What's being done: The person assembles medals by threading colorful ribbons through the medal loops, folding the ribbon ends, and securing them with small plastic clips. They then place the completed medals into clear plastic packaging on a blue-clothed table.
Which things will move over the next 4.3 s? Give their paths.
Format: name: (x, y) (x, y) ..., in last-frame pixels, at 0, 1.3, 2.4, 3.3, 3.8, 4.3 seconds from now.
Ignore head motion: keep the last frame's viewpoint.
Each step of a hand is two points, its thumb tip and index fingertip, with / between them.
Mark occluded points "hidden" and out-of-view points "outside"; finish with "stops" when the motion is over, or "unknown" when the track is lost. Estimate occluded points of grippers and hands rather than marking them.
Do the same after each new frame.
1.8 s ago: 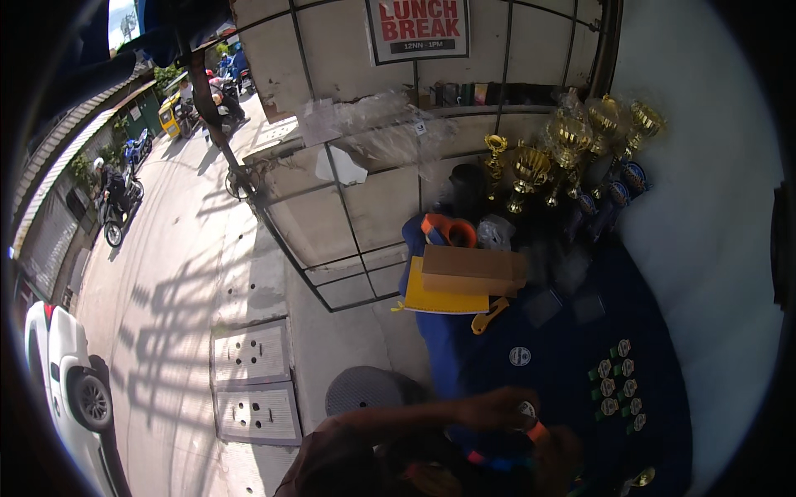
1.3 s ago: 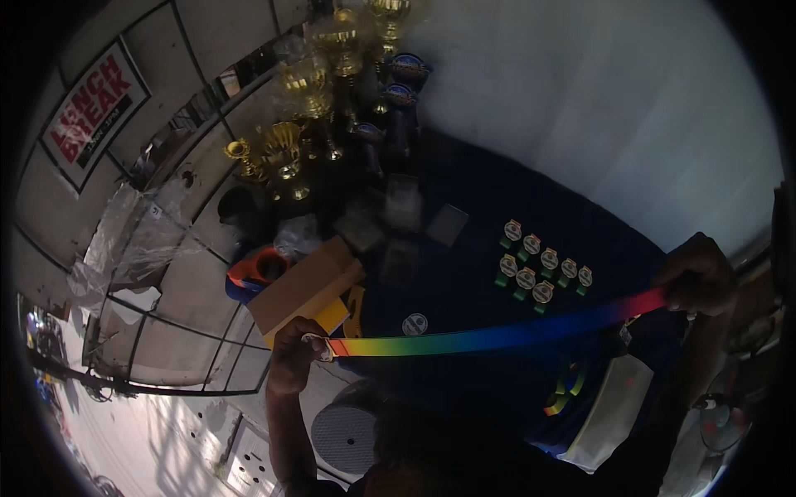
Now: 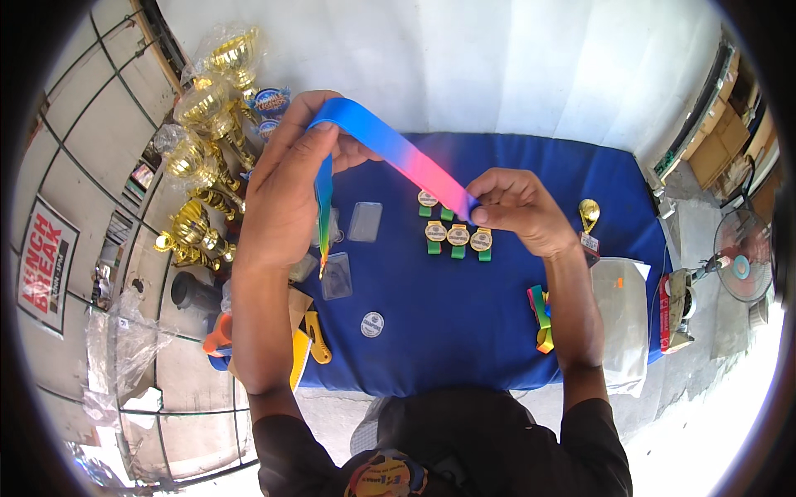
gold medal with rainbow ribbon: (326, 242) (429, 257) (427, 268) (430, 243) (450, 251) (462, 262)
left hand: (325, 114)/(354, 101) (412, 252)/(394, 222) (373, 230)/(375, 226) (370, 169)/(407, 161) (462, 252)/(461, 193) (438, 266)/(439, 253)
right hand: (476, 214)/(468, 200) (434, 263)/(430, 223) (443, 286)/(424, 247) (435, 247)/(421, 242) (448, 250)/(456, 234) (451, 271)/(461, 240)

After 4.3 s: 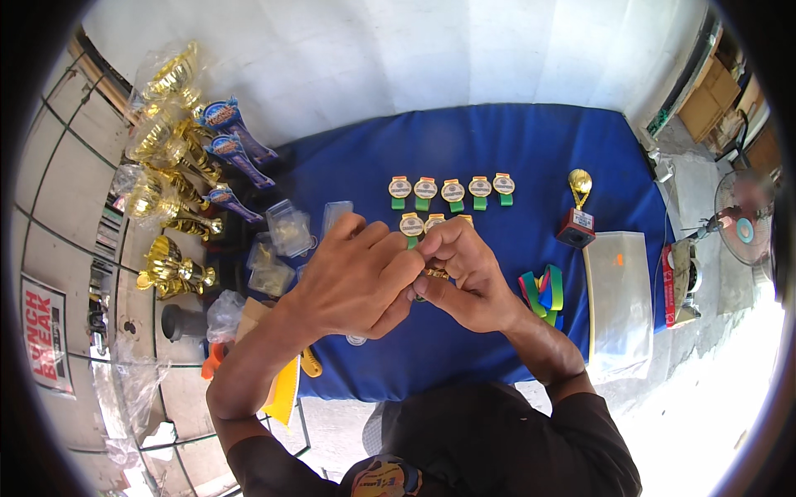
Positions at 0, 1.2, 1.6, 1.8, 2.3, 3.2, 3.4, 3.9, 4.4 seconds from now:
gold medal with rainbow ribbon: (430, 276) (453, 306) (447, 276) (448, 273) (427, 269) (435, 281) (461, 304) (475, 333) (488, 293)
left hand: (406, 281)/(402, 270) (426, 324)/(447, 296) (438, 308)/(444, 313) (443, 314)/(443, 312) (420, 281)/(408, 261) (425, 289)/(419, 273) (464, 309)/(460, 288) (480, 353)/(480, 344) (491, 325)/(485, 316)
right hand: (420, 285)/(424, 253) (441, 299)/(434, 295) (462, 282)/(459, 269) (459, 275)/(452, 265) (438, 284)/(435, 255) (447, 268)/(446, 276) (467, 248)/(466, 282) (483, 289)/(478, 321) (488, 252)/(479, 280)

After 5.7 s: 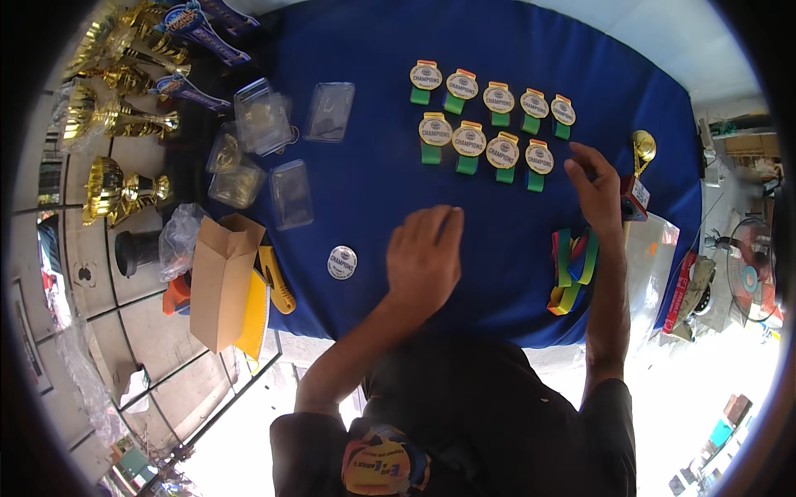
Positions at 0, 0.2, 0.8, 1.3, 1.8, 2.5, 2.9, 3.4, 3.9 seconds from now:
gold medal with rainbow ribbon: (572, 267) (572, 267) (570, 270) (489, 306) (462, 280) (470, 267) (470, 267) (457, 250) (439, 270)
gold medal with rainbow ribbon: hidden hidden (552, 250) (552, 250) (552, 250) (552, 250) (552, 250) (552, 250) (523, 270)
folded rainbow medal ribbon: hidden hidden (561, 294) (561, 294) (561, 294) (561, 294) (557, 305) (580, 300) (590, 281)
round white Champions sticker: (342, 262) (342, 262) (342, 262) (342, 262) (349, 258) (361, 246) (352, 242) stops
round white Champions sticker: hidden hidden hidden hidden hidden (369, 271) (352, 263) stops
left hand: (463, 237)/(470, 213) (365, 260)/(366, 241) (500, 296)/(511, 264) (465, 304)/(460, 268) (345, 267)/(337, 245) (358, 258)/(361, 259) (339, 248)/(322, 236) (455, 290)/(464, 277) (434, 287)/(439, 275)
right hand: (559, 162)/(562, 144) (585, 202)/(585, 190) (589, 263)/(589, 247) (521, 263)/(514, 244) (446, 219)/(444, 195) (371, 251)/(371, 242) (547, 246)/(553, 231) (574, 279)/(586, 256) (529, 261)/(529, 249)

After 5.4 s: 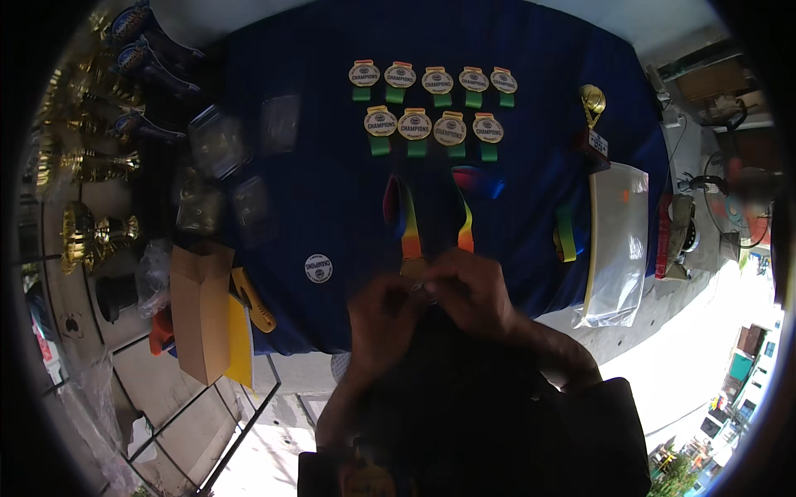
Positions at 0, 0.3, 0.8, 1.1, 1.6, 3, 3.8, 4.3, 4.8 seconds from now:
left hand: (413, 289)/(409, 280) (421, 291)/(420, 270) (425, 292)/(420, 272) (426, 293)/(421, 273) (423, 301)/(423, 281) stops
right hand: (427, 284)/(424, 268) (442, 269)/(436, 252) (444, 274)/(437, 254) (446, 275)/(439, 255) (446, 284)/(435, 263) (446, 285)/(436, 265) (445, 291)/(437, 272) (448, 294)/(445, 290) (444, 302)/(458, 305)

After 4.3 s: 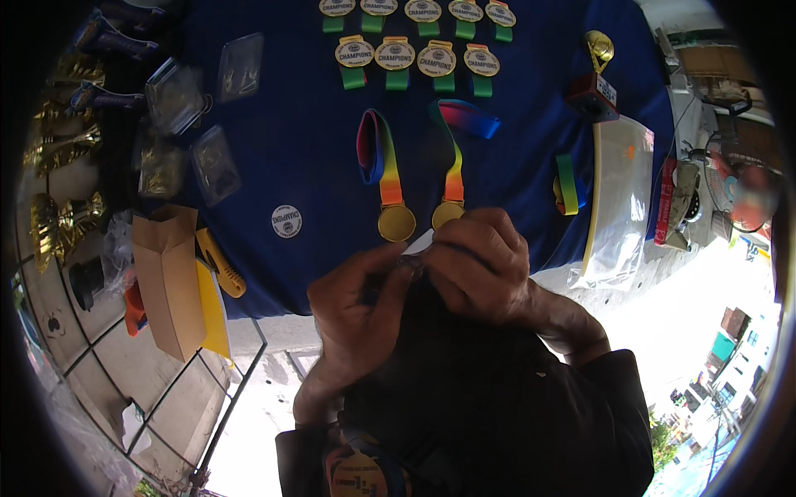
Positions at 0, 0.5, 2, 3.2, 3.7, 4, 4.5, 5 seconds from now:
round white Champions sticker: (410, 262) hidden (399, 240) (398, 235) stops
left hand: (399, 270)/(397, 247) (402, 268)/(390, 238) (379, 242)/(374, 243) (382, 237)/(371, 238) stops
right hand: (434, 253)/(431, 250) (429, 263)/(447, 270) (414, 246)/(413, 235) (414, 245)/(409, 231) (414, 245)/(409, 232) (414, 245)/(409, 232) (415, 245)/(409, 229) (414, 242)/(406, 225)

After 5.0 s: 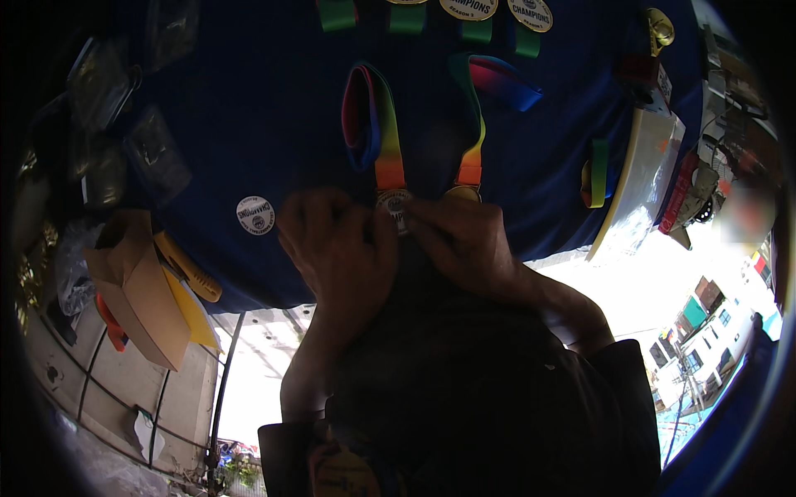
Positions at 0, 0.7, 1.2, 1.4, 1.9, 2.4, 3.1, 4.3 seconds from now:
gold medal with rainbow ribbon: (394, 206) (369, 219) (368, 213) (371, 211) (375, 207) (373, 211) (375, 210) (368, 215)
round white Champions sticker: (397, 212) (369, 219) (369, 211) (372, 210) (375, 205) (372, 209) stops
left hand: (379, 215)/(363, 216) (368, 231)/(362, 194) (372, 222)/(356, 185) (371, 221)/(358, 185) (370, 222)/(361, 187) (367, 221)/(362, 189) (369, 223)/(363, 191) (347, 230)/(329, 221)
right hand: (415, 225)/(406, 205) (427, 207)/(412, 201) (402, 214)/(387, 208) (401, 212)/(391, 207) (406, 204)/(389, 206) (411, 201)/(392, 202) (407, 205)/(388, 205) (402, 197)/(376, 200)

